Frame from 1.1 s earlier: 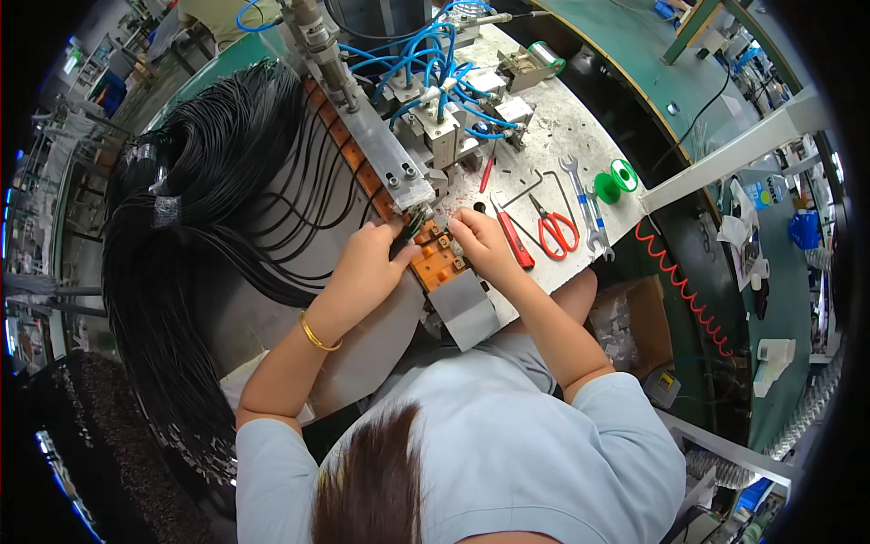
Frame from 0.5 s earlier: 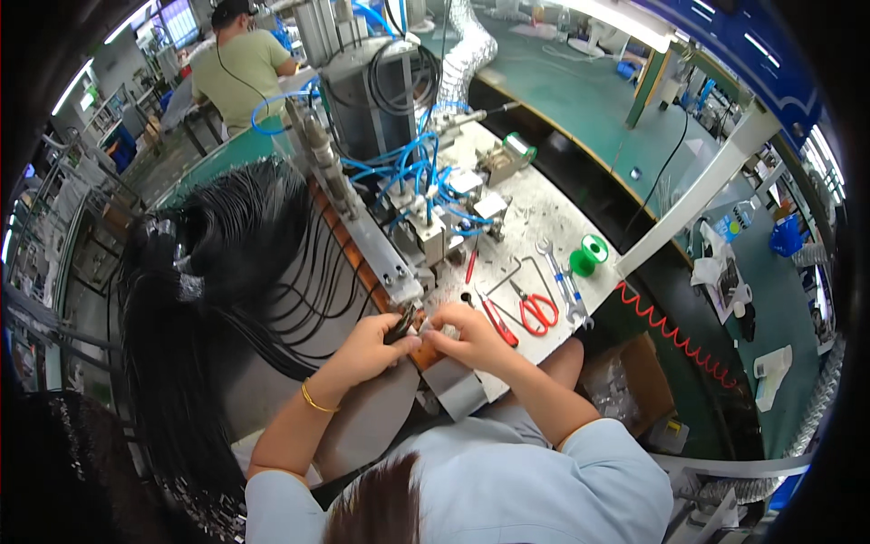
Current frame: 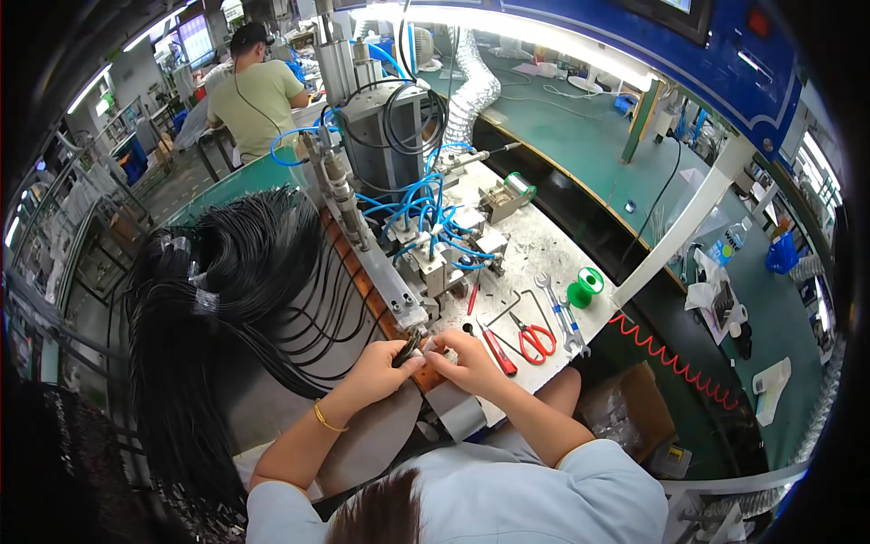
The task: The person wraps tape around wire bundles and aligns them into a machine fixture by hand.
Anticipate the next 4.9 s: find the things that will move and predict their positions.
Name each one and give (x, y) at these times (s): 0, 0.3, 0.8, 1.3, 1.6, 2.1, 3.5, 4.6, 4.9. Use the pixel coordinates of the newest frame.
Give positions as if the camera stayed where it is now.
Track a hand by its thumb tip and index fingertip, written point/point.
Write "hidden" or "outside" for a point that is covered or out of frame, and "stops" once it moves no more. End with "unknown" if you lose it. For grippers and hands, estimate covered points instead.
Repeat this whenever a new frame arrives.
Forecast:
left hand: (421, 359)/(414, 365) (420, 358)/(416, 365) (417, 348)/(416, 352) (419, 353)/(417, 350) (422, 352)/(419, 348) (423, 355)/(420, 352) (410, 361)/(400, 354) (421, 358)/(414, 366) (422, 363)/(414, 368)
right hand: (429, 358)/(432, 350) (430, 359)/(431, 353) (433, 344)/(436, 341) (432, 346)/(431, 342) (430, 348)/(428, 346) (429, 349)/(434, 349) (440, 341)/(447, 351) (430, 359)/(433, 354) (434, 351)/(436, 352)

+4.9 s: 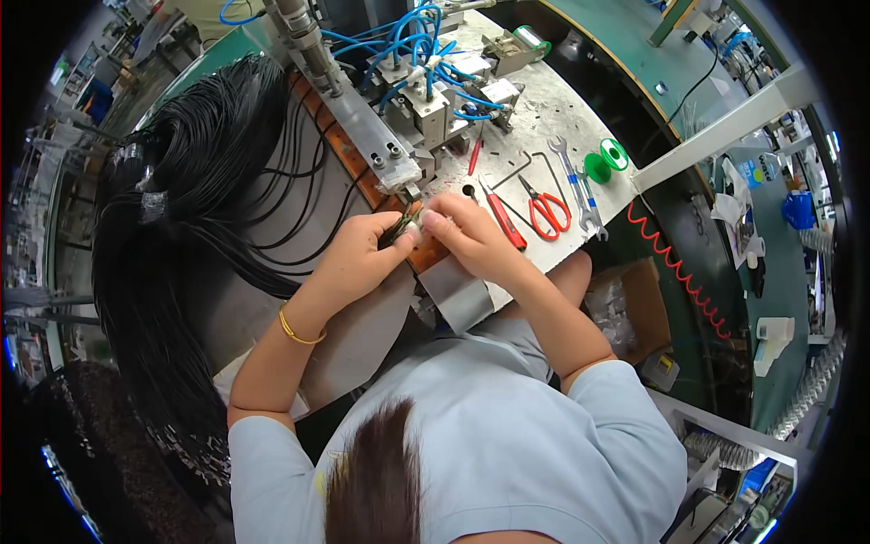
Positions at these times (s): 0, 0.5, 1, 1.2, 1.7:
bunch of black cable ends: (398, 227) (391, 220) (391, 214) (374, 214) (377, 218)
left hand: (415, 235)/(405, 242) (399, 235)/(387, 223) (403, 231)/(390, 236) stops
right hand: (431, 218)/(433, 220) (435, 201)/(443, 213) (389, 460)/(383, 448) (412, 449)/(407, 440) (395, 387)/(386, 382)

